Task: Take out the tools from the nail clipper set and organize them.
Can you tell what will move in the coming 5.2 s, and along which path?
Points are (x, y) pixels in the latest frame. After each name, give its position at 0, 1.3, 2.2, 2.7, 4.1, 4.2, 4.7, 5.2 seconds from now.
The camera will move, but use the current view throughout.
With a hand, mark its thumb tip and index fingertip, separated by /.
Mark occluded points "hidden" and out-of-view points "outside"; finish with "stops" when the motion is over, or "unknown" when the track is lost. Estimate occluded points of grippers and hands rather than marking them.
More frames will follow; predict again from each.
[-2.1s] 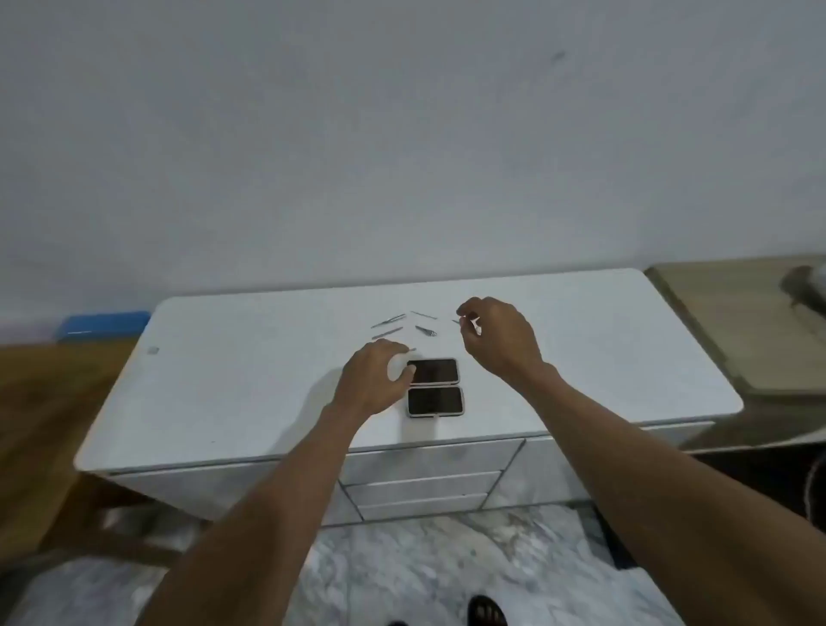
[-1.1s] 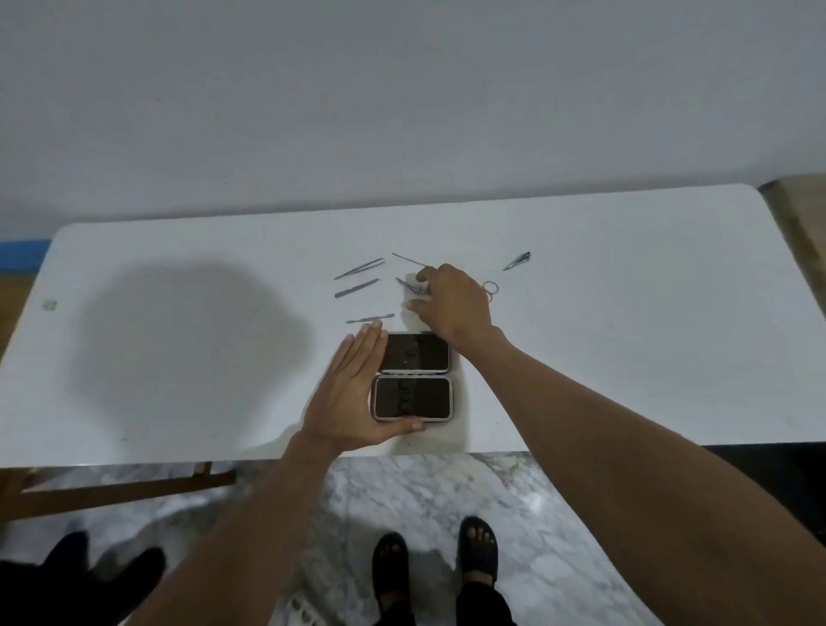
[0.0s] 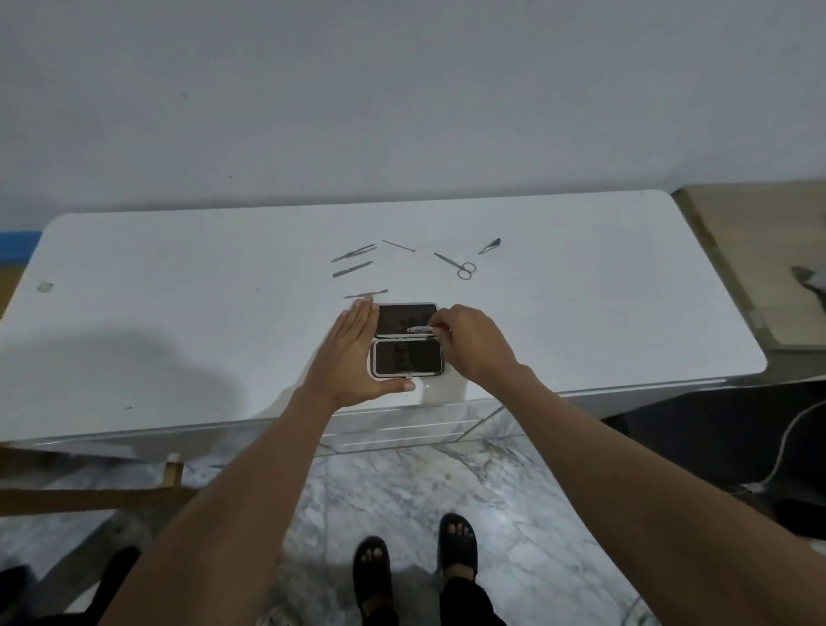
large silver nail clipper: (421, 329) (401, 363) stops
small manicure scissors: (457, 266) (457, 266) (454, 265) (440, 295) (437, 354) (433, 352) (407, 352) (407, 353)
right hand: (440, 323)/(434, 324) (420, 348)/(418, 338) (469, 265)/(472, 270) (466, 291)/(462, 295) (474, 350)/(459, 346) (465, 348)/(453, 344) (433, 347)/(428, 349) (457, 291)/(457, 287)

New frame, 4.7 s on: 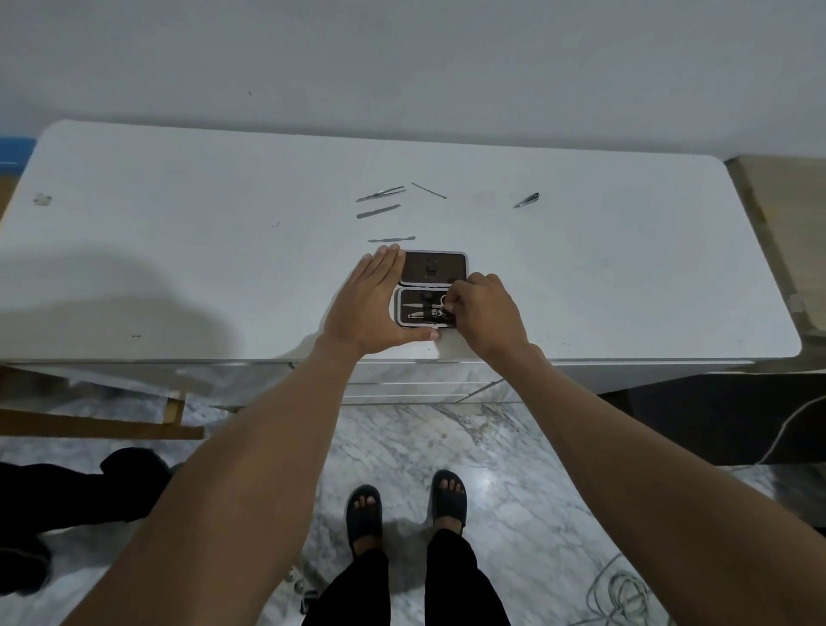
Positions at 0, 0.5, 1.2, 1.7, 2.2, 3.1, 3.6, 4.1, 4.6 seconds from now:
small slanted nail clipper: (528, 200) (528, 200) (525, 201) (515, 208) (479, 240) (441, 294) (428, 293) stops
right hand: (461, 301)/(455, 303) (493, 243)/(493, 240) (536, 202)/(528, 190) (522, 207)/(523, 211) (485, 241)/(489, 250) (457, 291)/(453, 286) (444, 289)/(443, 288) (440, 288)/(437, 287) (434, 265)/(437, 265)

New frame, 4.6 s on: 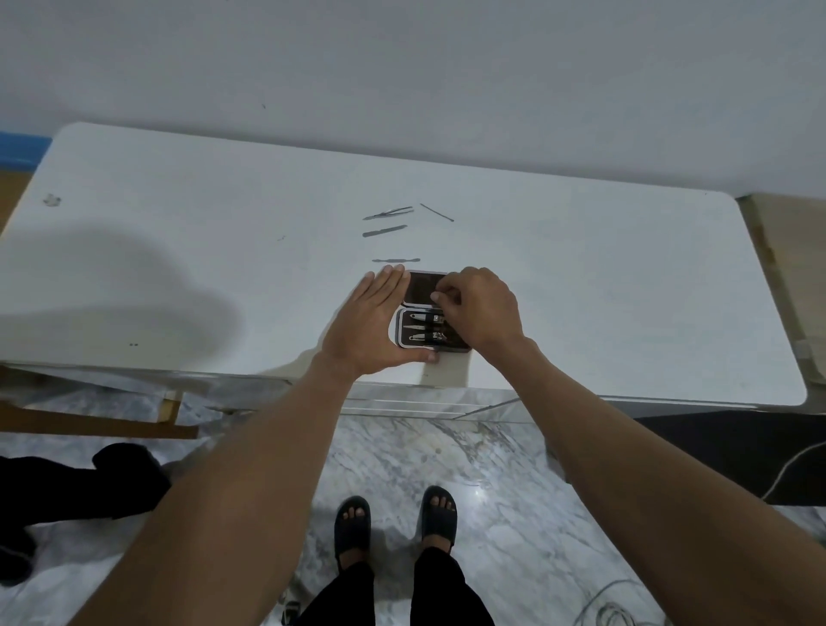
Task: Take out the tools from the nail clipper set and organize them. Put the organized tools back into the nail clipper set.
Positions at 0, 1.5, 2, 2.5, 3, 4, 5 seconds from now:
double-ended metal cuticle pusher: (396, 259) (429, 252) (465, 295) (459, 284) (419, 258) (406, 258) (406, 258)
flat metal nail file: (385, 231) (385, 231) (385, 231) (385, 231) (385, 231) (385, 231) (438, 251)
right hand: (437, 291)/(440, 291) (455, 258)/(449, 257) (497, 296)/(487, 295) (491, 287)/(481, 284) (445, 255)/(434, 254) (406, 223)/(402, 218) (459, 246)/(449, 249)

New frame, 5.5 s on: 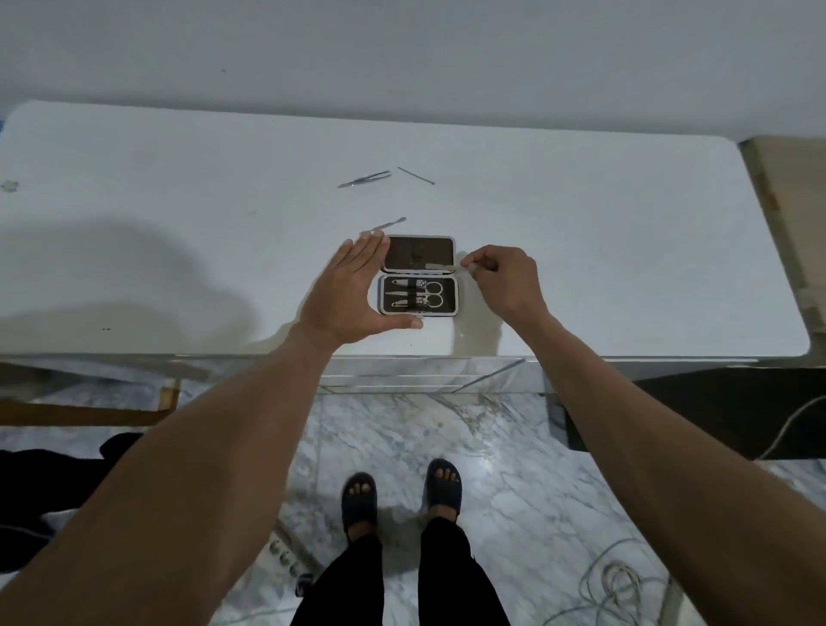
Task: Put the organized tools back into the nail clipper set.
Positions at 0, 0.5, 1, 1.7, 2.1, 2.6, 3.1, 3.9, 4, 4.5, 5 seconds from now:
flat metal nail file: (444, 267) (433, 263) (432, 261) (430, 262) (431, 262) (428, 262) (428, 263) (426, 263) (426, 262) (423, 263) (419, 262)
right hand: (477, 266)/(464, 266) (456, 265)/(450, 261) (456, 260)/(450, 258) (452, 264)/(445, 263) (465, 258)/(454, 260) (453, 256)/(440, 256) (448, 255)/(442, 256) (444, 255)/(442, 256) (443, 254)/(441, 256) (435, 252)/(436, 254) (443, 256)/(437, 258)

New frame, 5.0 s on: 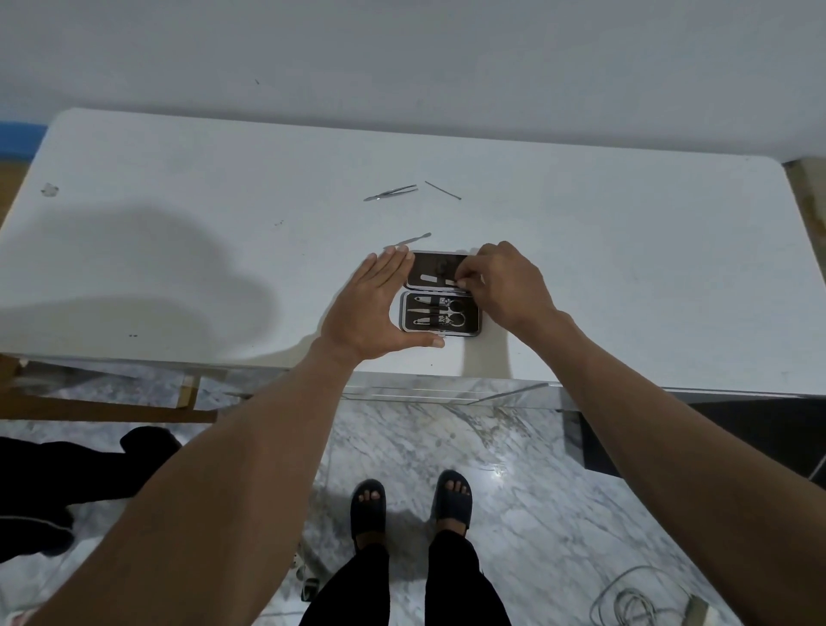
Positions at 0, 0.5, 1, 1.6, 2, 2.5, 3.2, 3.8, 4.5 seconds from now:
metal tweezers: (391, 192) (391, 192) (391, 192) (398, 188) (455, 247) (471, 274) (444, 269) stops
right hand: (467, 276)/(461, 276) (462, 234)/(457, 235) (411, 176)/(402, 170) (422, 192)/(418, 188) (478, 248)/(474, 247) (499, 270)/(492, 271) (461, 268)/(459, 266) (448, 227)/(449, 221) (468, 192)/(463, 196)

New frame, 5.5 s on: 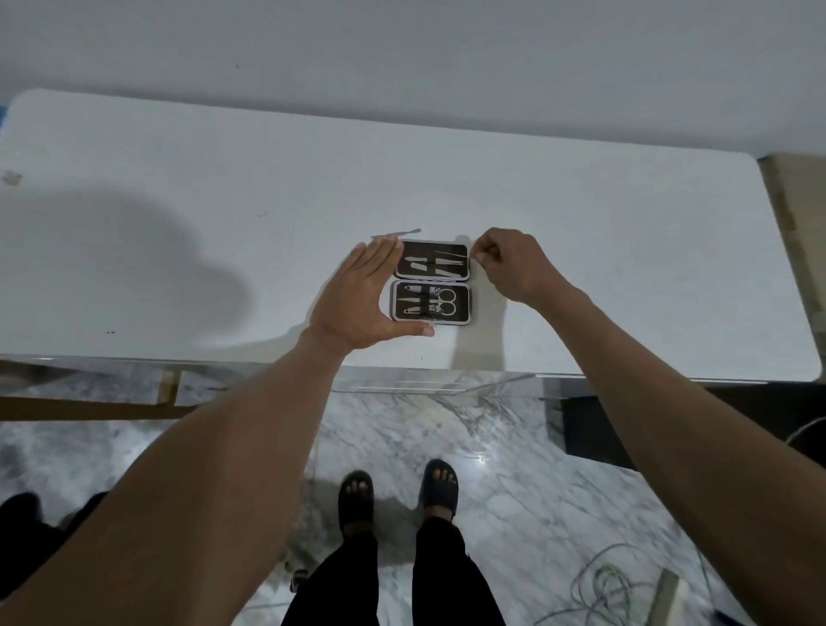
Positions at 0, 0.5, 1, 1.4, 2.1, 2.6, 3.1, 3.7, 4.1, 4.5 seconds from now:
double-ended metal cuticle pusher: (398, 232) (398, 232) (398, 232) (398, 232) (398, 232) (398, 232) (395, 232) (440, 219) (463, 250) (449, 249)
thin metal ear pick: (456, 254) (455, 256) (449, 254) (447, 254) (434, 255) stops
right hand: (485, 253)/(475, 255) (487, 249)/(477, 254) (474, 248)/(464, 250) (470, 256)/(461, 254) (461, 251)/(444, 251) (443, 231)/(437, 227) (418, 228)/(415, 228) (468, 222)/(461, 221) (494, 247)/(485, 246) (477, 247)/(468, 246)

